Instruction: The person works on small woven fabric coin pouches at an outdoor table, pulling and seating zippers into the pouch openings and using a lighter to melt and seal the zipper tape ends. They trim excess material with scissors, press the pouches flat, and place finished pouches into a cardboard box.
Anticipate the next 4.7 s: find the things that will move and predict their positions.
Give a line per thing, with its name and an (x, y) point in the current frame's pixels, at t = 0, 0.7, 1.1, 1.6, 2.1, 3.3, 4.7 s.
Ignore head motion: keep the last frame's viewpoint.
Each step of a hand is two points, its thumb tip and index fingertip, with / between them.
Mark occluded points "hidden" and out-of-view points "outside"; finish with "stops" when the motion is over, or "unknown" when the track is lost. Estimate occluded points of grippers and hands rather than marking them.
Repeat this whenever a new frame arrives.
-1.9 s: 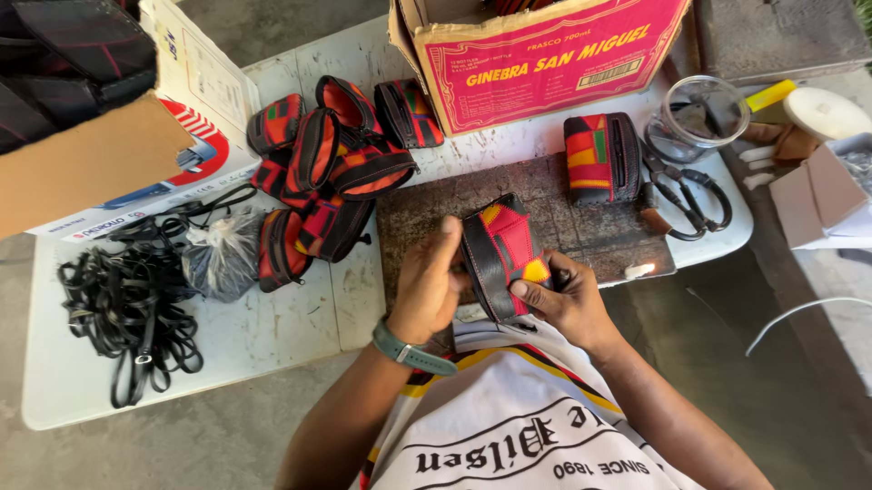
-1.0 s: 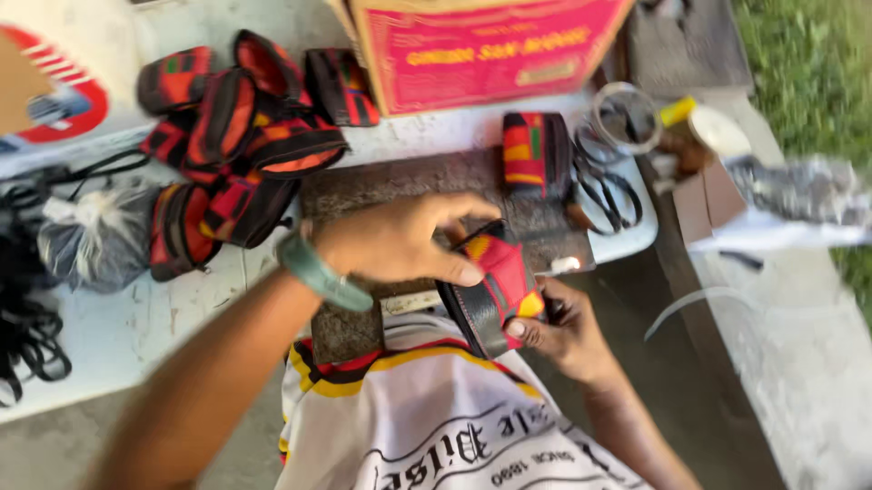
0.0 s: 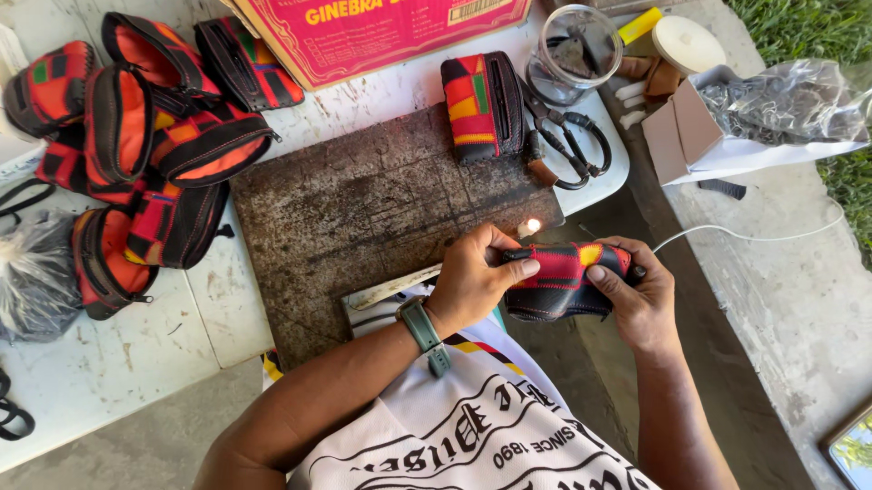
red, yellow and black woven zip pouch: (564, 280) (573, 268) (575, 271) (577, 268) (575, 269) (543, 283) (343, 246)
small slim black hand tool: (636, 272) (647, 257) (650, 259) (650, 254) (649, 256) (616, 266) (445, 256)
left hand: (536, 265)/(515, 253) (544, 252)/(522, 240) (546, 255)/(525, 245) (546, 249)/(527, 242) (543, 251)/(524, 243) (524, 287)/(506, 265) (338, 320)/(298, 295)
right hand: (593, 268)/(599, 246) (599, 252)/(609, 231) (602, 256)/(610, 235) (604, 251)/(609, 231) (602, 253)/(607, 233) (566, 285)/(582, 253) (401, 267)/(395, 248)

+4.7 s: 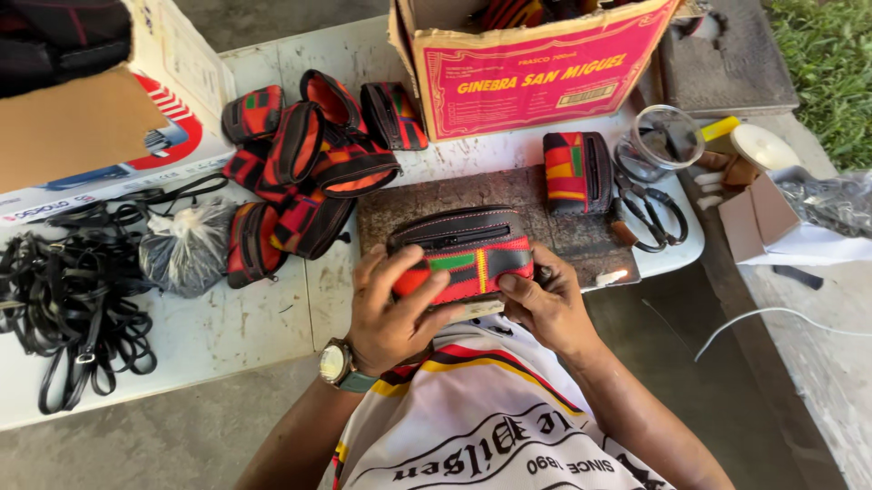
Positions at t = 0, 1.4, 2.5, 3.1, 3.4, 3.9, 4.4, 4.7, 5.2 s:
red, yellow and black woven zip pouch: (459, 255) (434, 267) (450, 269) (267, 109) (231, 180) stops
red, yellow and black woven zip pouch: (578, 173) (578, 173) (578, 173) (578, 173) (578, 173) (556, 156) (439, 247) (459, 280) (450, 263)
small slim black hand tool: (544, 275) (511, 315) (511, 313) (500, 301) (507, 309) (544, 316) (483, 266) (501, 250) (494, 242)
left hand: (454, 307)/(437, 275) (357, 236)/(403, 182) (412, 250)/(455, 225) (300, 138)/(265, 123) (323, 103)/(247, 68) (557, 187)/(561, 147) (440, 264)/(428, 211) (437, 240)/(456, 244) (431, 249)/(415, 240)
right hand: (506, 278)/(502, 263) (479, 315)/(471, 267) (466, 330)/(477, 274) (469, 312)/(467, 288) (478, 319)/(476, 297) (509, 312)/(510, 293) (443, 279)/(460, 230) (466, 277)/(469, 254) (466, 261)/(478, 252)

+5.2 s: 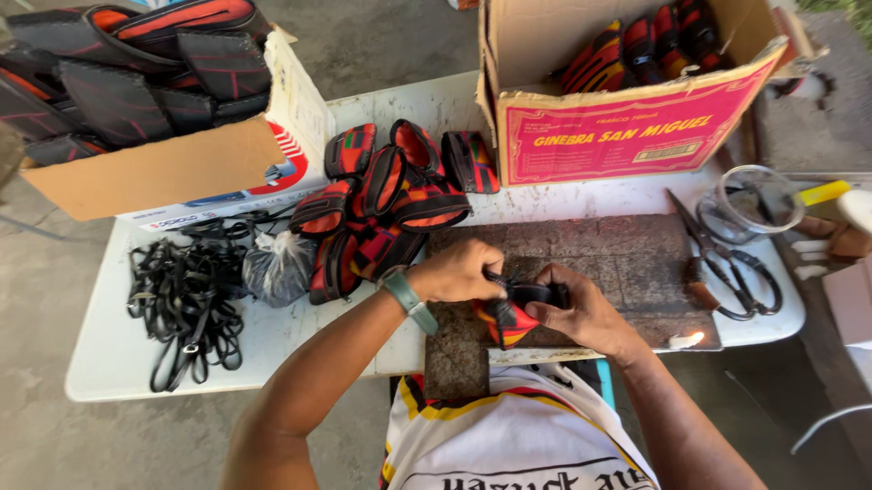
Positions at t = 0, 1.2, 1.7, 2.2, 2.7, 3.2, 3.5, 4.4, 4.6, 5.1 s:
red, yellow and black woven zip pouch: (512, 310) (610, 416) (668, 416) (673, 402) (677, 419) (698, 408) (705, 407) (697, 409) (688, 401) (578, 380)
small slim black hand tool: (559, 294) (674, 425) (732, 432) (735, 415) (742, 427) (755, 392) (775, 403) (763, 401) (754, 412) (656, 390)
left hand: (495, 294)/(480, 284) (603, 393)/(612, 392) (680, 369)/(683, 361) (675, 353)/(680, 348) (673, 380)/(679, 369) (689, 382)/(686, 367) (698, 379)/(697, 366) (684, 374)/(684, 362) (659, 396)/(672, 385) (566, 385)/(570, 350)
right hand: (529, 310)/(541, 302) (624, 420)/(631, 399) (698, 409)/(691, 403) (700, 390)/(694, 388) (707, 409)/(704, 407) (717, 382)/(718, 383) (730, 385)/(736, 389) (721, 383)/(726, 387) (712, 396)/(713, 383) (608, 395)/(608, 371)

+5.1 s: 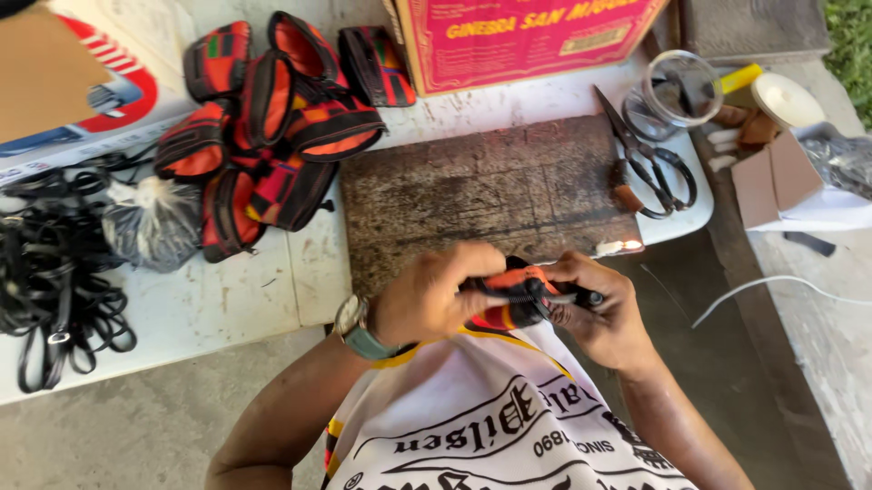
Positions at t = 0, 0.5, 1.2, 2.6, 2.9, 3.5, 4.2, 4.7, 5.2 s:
red, yellow and black woven zip pouch: (511, 297) (501, 273) (498, 255) (600, 342) (620, 325) (628, 311) (575, 296) (490, 218) (502, 203)
small slim black hand tool: (585, 295) (553, 229) (549, 257) (656, 316) (677, 305) (681, 283) (629, 268) (585, 255) (562, 252)
left hand: (499, 305)/(501, 270) (469, 254)/(492, 242) (466, 240)/(450, 225) (603, 290)/(587, 285) (623, 274)/(608, 271) (621, 258)/(605, 268) (580, 270)/(567, 234) (456, 212)/(439, 185) (486, 253)/(496, 231)
right hand: (539, 307)/(539, 284) (534, 221)/(522, 228) (507, 259)/(516, 236) (625, 299)/(619, 297) (649, 284)/(642, 285) (649, 264)/(642, 271) (643, 287)/(624, 244) (540, 254)/(543, 253) (533, 254)/(508, 213)

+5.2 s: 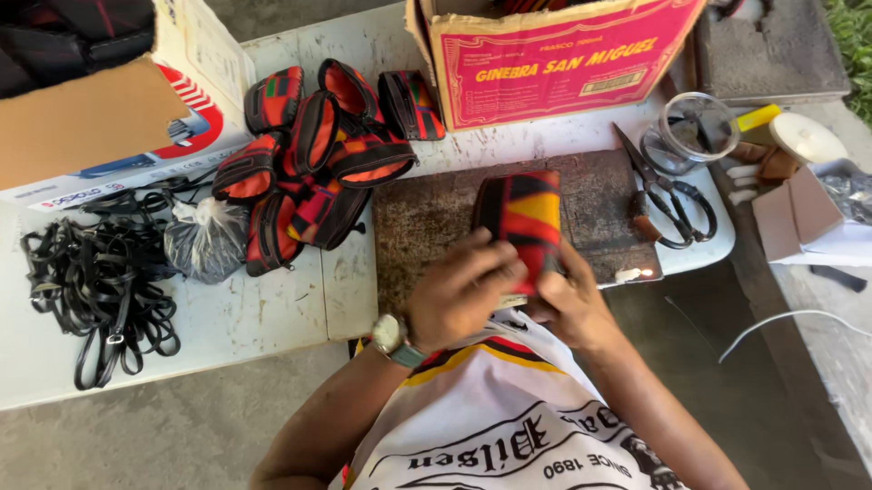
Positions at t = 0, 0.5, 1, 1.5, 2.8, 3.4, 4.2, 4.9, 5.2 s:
red, yellow and black woven zip pouch: (519, 229) (510, 247) (497, 235) (500, 245) (662, 336) (674, 318) (680, 314) (682, 312) (675, 313)
small slim black hand tool: (578, 278) (557, 274) (556, 268) (580, 267) (732, 340) (766, 264) (745, 240) (778, 240) (824, 254)
left hand: (503, 274)/(513, 254) (470, 214)/(475, 186) (449, 229)/(445, 208) (431, 253)/(425, 226) (649, 313)/(621, 307) (653, 307)/(630, 301) (653, 298)/(642, 283) (653, 297)/(645, 284) (649, 302)/(633, 293)
right hand: (548, 277)/(526, 238) (520, 280)/(513, 260) (523, 268)/(521, 244) (533, 264)/(540, 235) (680, 327)/(683, 319) (732, 251)/(714, 230) (730, 255)/(683, 223) (767, 246)/(746, 229) (802, 229)/(771, 222)

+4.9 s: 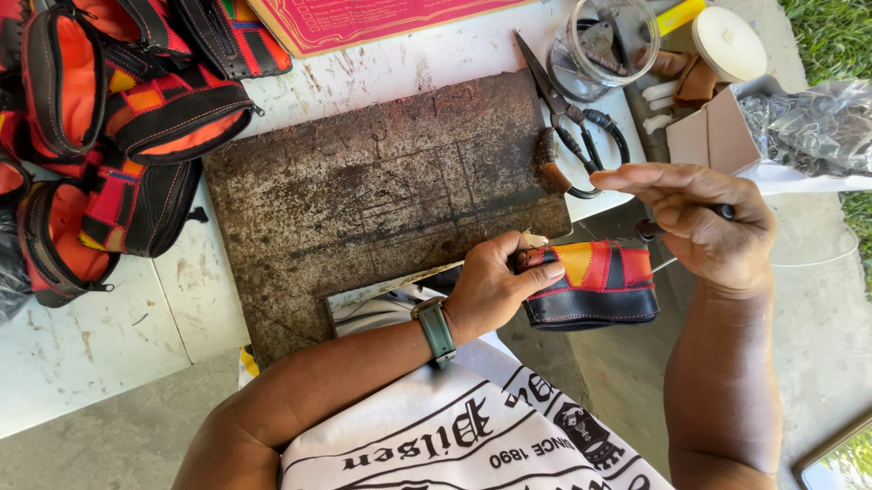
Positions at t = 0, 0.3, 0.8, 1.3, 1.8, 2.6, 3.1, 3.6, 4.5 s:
red, yellow and black woven zip pouch: (587, 283) (579, 287) (557, 306) (556, 287) (560, 290) (549, 295) (543, 296) (534, 292) (530, 286)
small slim black hand tool: (688, 218) (732, 223) (631, 287) (625, 263) (627, 254) (614, 256) (609, 266) (591, 282) (588, 280)
left hand: (557, 271)/(550, 250) (553, 279)/(537, 264) (544, 308)/(525, 270) (545, 276)/(523, 269) (546, 271)/(532, 273) (533, 279)/(524, 283) (536, 286)/(515, 273) (535, 275)/(509, 277) (539, 271)/(519, 269)
right hand: (676, 224)/(655, 204) (713, 197)/(680, 179) (585, 285)/(585, 267) (576, 258)/(576, 251) (580, 250)/(577, 249) (573, 253)/(563, 256) (572, 258)/(564, 256) (544, 270)/(552, 267) (546, 263)/(554, 265)

